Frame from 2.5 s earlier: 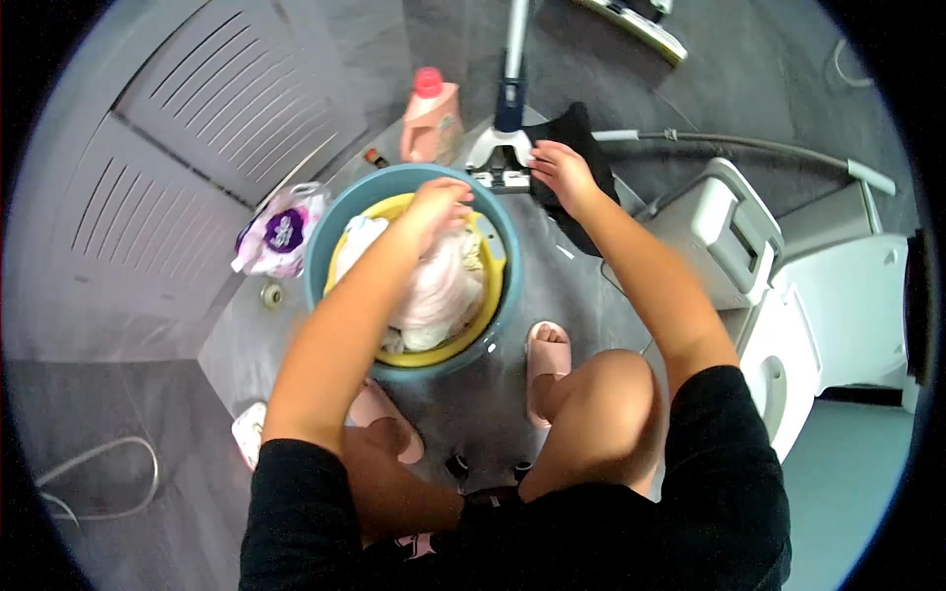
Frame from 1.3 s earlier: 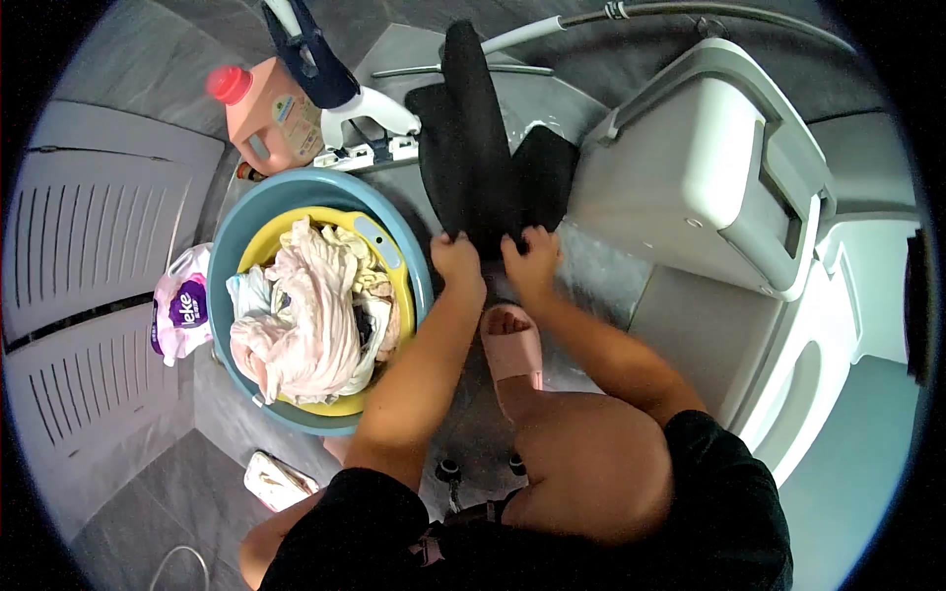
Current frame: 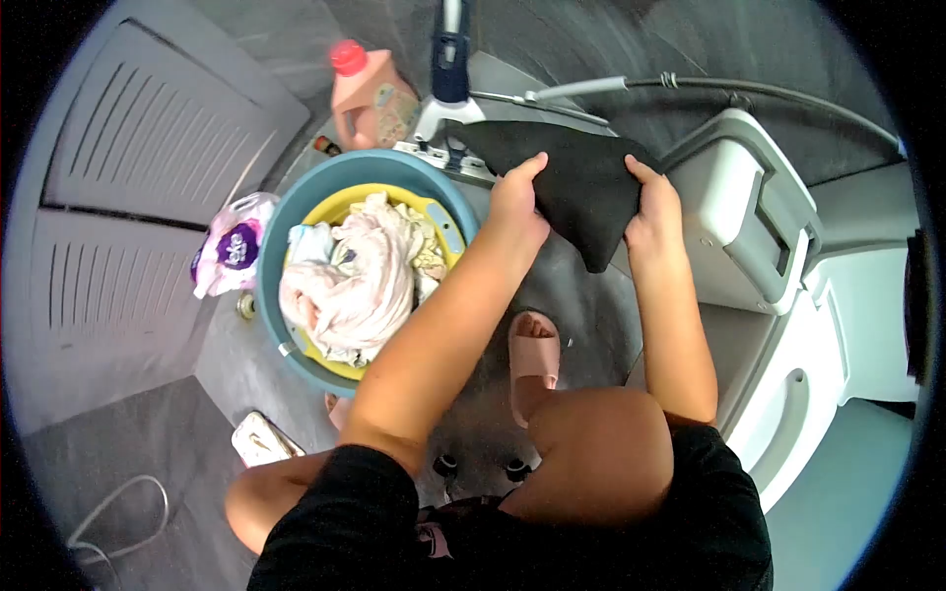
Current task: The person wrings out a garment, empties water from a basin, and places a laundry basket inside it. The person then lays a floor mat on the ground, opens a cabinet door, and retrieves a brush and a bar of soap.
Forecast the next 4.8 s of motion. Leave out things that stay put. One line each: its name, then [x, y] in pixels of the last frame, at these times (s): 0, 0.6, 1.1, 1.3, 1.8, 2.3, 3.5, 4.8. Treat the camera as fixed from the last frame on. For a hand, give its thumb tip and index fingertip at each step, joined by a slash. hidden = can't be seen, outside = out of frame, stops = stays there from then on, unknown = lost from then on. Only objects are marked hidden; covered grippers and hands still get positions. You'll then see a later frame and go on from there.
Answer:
dark floor mat with bear print: [576, 180] [176, 257] [203, 404] [226, 415] [281, 398] [273, 385] stops
blue basin with yellow laundry basket and clothes: [367, 275] [367, 275] [367, 275] [367, 275] [367, 275] [365, 276] [457, 237] [474, 192]
left hand: [543, 151]/[556, 146] [90, 359]/[105, 324] [175, 442]/[175, 432] [208, 448]/[207, 434] [263, 448]/[261, 460] [270, 336]/[263, 325] [346, 286]/[333, 268] [366, 231]/[350, 216]
right hand: [625, 158]/[624, 149] [96, 284]/[99, 276] [167, 406]/[170, 397] [202, 421]/[201, 416] [284, 409]/[290, 400] [440, 316]/[480, 297] [567, 271]/[587, 261] [584, 219]/[608, 212]

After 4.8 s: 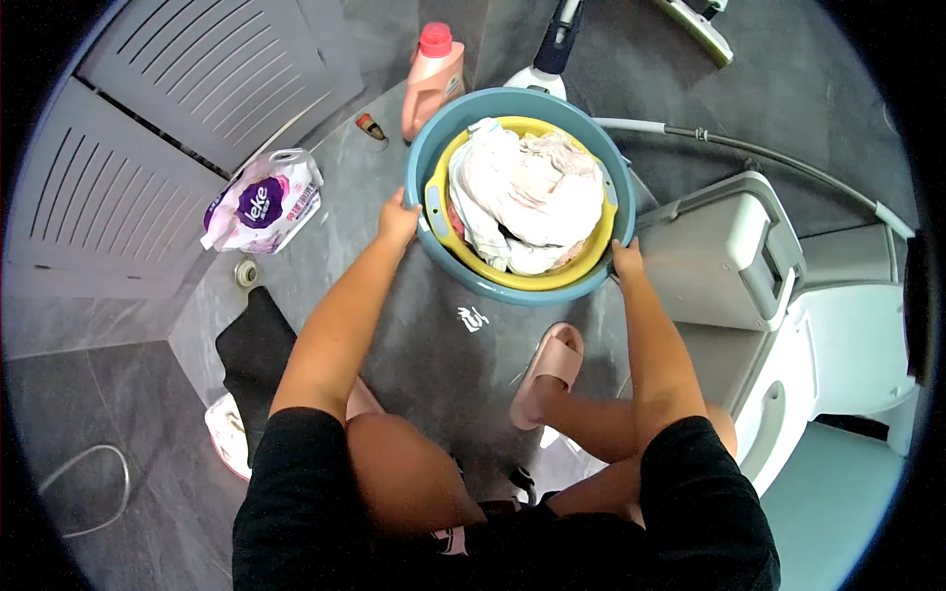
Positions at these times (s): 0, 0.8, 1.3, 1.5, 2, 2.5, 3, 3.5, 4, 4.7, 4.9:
dark floor mat with bear print: [254, 355] [254, 355] [254, 355] [275, 373] [277, 360] [299, 360] [313, 355] [315, 361] [270, 335] [331, 330] [325, 337]
left hand: [418, 209]/[400, 191] [229, 418]/[232, 402] [226, 463]/[228, 457] [236, 461]/[238, 458] [245, 420]/[239, 416] [327, 410]/[316, 384] [289, 431]/[271, 396] [273, 402]/[265, 386] [215, 404]/[213, 397] [265, 369]/[266, 357] [281, 377]/[281, 358]
right hand: [613, 239]/[631, 237] [295, 356]/[301, 341] [162, 374]/[172, 362] [198, 349]/[207, 336] [274, 368]/[284, 361] [284, 393]/[291, 355] [268, 345]/[280, 319] [263, 344]/[269, 329] [255, 259]/[262, 256] [396, 294]/[402, 294] [391, 292]/[400, 282]

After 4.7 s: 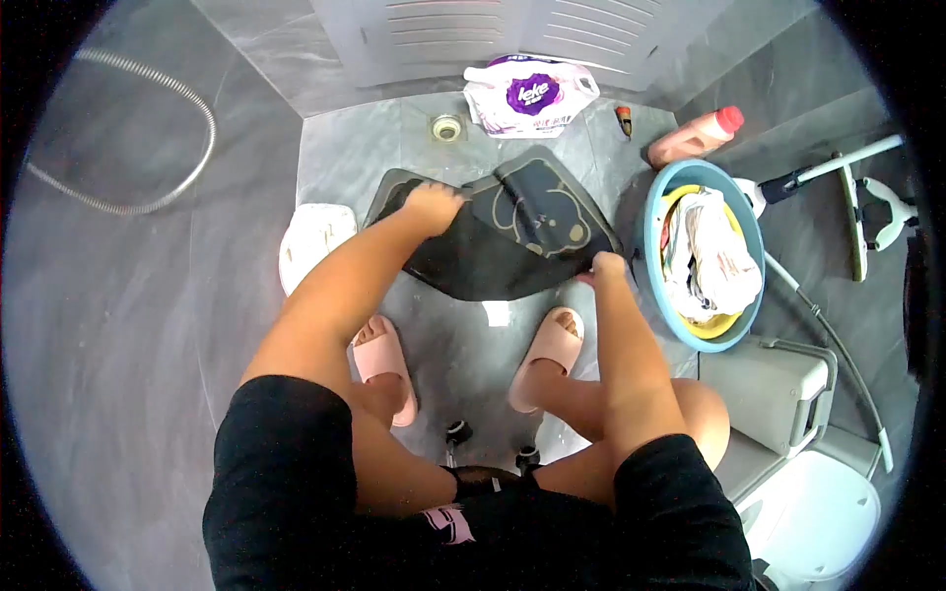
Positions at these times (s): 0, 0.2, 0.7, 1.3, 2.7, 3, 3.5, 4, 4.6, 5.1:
dark floor mat with bear print: [495, 233] [493, 232] [496, 228] [473, 188] [461, 220] [443, 221] [436, 222] [436, 222] [436, 222] [457, 224]
small pink basin with floral cloth: [313, 251] [313, 251] [313, 251] [313, 251] [323, 259] [314, 244] [310, 186] [353, 188] [346, 131] [347, 134]
left hand: [446, 214]/[451, 206] [438, 234]/[452, 219] [394, 203]/[378, 192] [335, 183]/[325, 176] [311, 291]/[294, 296] [295, 257]/[291, 255] [282, 196]/[283, 184] [302, 195]/[317, 185] [310, 147]/[296, 138] [350, 300]/[343, 307]
right hand: [592, 251]/[590, 254] [609, 247]/[623, 247] [526, 261]/[537, 246] [503, 222]/[499, 215] [416, 257]/[441, 243] [381, 283]/[380, 267] [378, 212]/[384, 226] [382, 146]/[387, 158] [392, 124]/[401, 126] [512, 276]/[519, 257]

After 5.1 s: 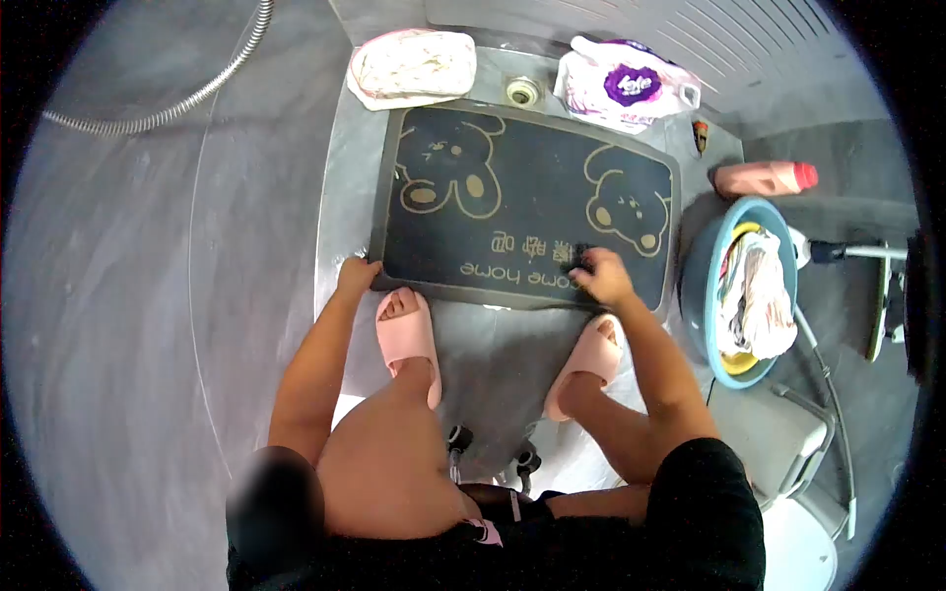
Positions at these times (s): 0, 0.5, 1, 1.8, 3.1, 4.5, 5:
dark floor mat with bear print: [525, 202] [529, 212] [517, 221] [525, 213] stops
white and purple detergent pouch: [627, 84] [627, 84] [627, 84] [627, 84] [631, 88] [713, 137] [713, 137]
gray louvered cabinet door: [544, 1] [544, 1] [544, 1] [544, 1] [544, 1] outside outside
left hand: [380, 263]/[369, 269] [369, 273]/[363, 277] [366, 296]/[357, 296] [390, 319]/[389, 300] [608, 56]/[603, 26] outside [671, 61]/[666, 49]
right hand: [577, 276]/[587, 256] [542, 310]/[541, 303] [558, 326]/[559, 319] [622, 273]/[625, 240] [698, 100]/[709, 86] [652, 5]/outside [643, 69]/[651, 66]

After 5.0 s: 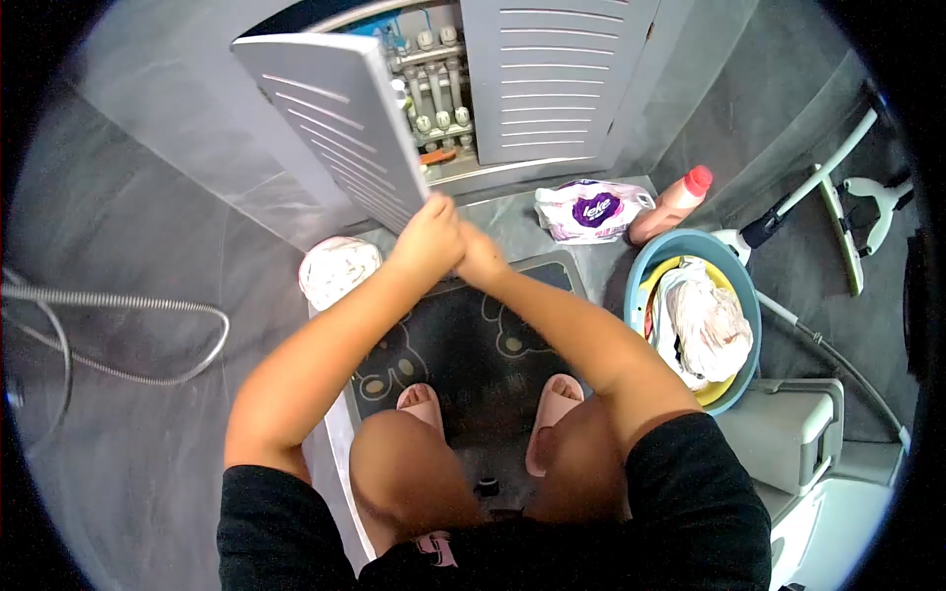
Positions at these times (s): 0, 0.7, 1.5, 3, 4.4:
gray louvered cabinet door: [343, 130] [249, 206] [254, 252] stops
orange-handled scrub brush: [436, 157] [436, 157] [401, 159] [420, 239] [438, 327]
pale bar of soap: hidden [392, 178] [401, 171] [420, 251] [430, 334]
left hand: [448, 240]/[442, 231] [312, 330]/[308, 313] [375, 171]/[369, 166] [399, 254]/[391, 245] [450, 369]/[444, 338]
right hand: [449, 243]/[456, 235] [330, 298]/[336, 294] [449, 148]/[448, 152] [474, 227]/[473, 225] [467, 346]/[476, 338]

